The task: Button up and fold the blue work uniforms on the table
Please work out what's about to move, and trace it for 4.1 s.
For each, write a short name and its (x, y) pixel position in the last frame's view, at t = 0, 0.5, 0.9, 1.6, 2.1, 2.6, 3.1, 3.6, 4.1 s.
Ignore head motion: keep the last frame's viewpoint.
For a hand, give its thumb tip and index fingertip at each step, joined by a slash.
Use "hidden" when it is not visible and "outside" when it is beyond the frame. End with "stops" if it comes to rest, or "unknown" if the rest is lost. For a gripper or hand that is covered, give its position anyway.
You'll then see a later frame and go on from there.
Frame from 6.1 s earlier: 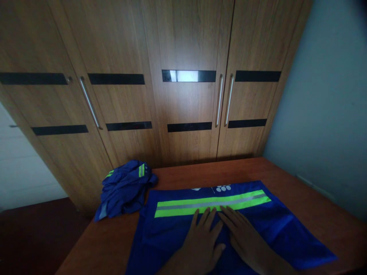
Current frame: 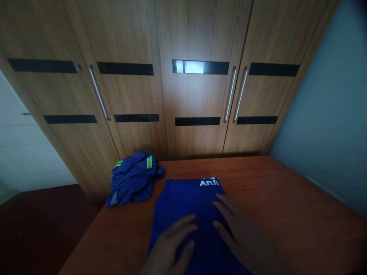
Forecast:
blue work uniform with reflective stripe: (195, 225) (195, 225) (195, 225) (196, 228) (203, 221) (221, 189) (226, 184) (239, 176) (248, 173)
left hand: (192, 242)/(197, 228) (184, 208)/(181, 187) (189, 227)/(188, 201) (181, 234)/(182, 206) (190, 240)/(187, 206) (213, 201)/(208, 184) (216, 209)/(215, 193) (214, 209)/(212, 196) (215, 209)/(212, 196)
right hand: (216, 223)/(213, 204) (209, 222)/(211, 200) (210, 210)/(210, 198) (206, 212)/(211, 192) (214, 228)/(216, 205) (230, 192)/(231, 181) (231, 196)/(237, 185) (245, 186)/(248, 177) (255, 182)/(256, 174)

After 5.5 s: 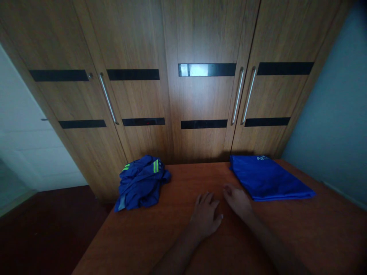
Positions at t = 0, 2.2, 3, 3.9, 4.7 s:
blue work uniform with reflective stripe: (141, 183) (186, 199) (186, 209) (185, 212) (189, 215)
left hand: (223, 217)/(221, 203) (131, 193)/(133, 195) (135, 196)/(129, 194) (160, 206)/(164, 199) (162, 205)/(165, 207)
right hand: (226, 190)/(224, 187) (246, 183)/(242, 185) (232, 176)/(229, 177) (250, 203)/(235, 188) (245, 195)/(242, 199)

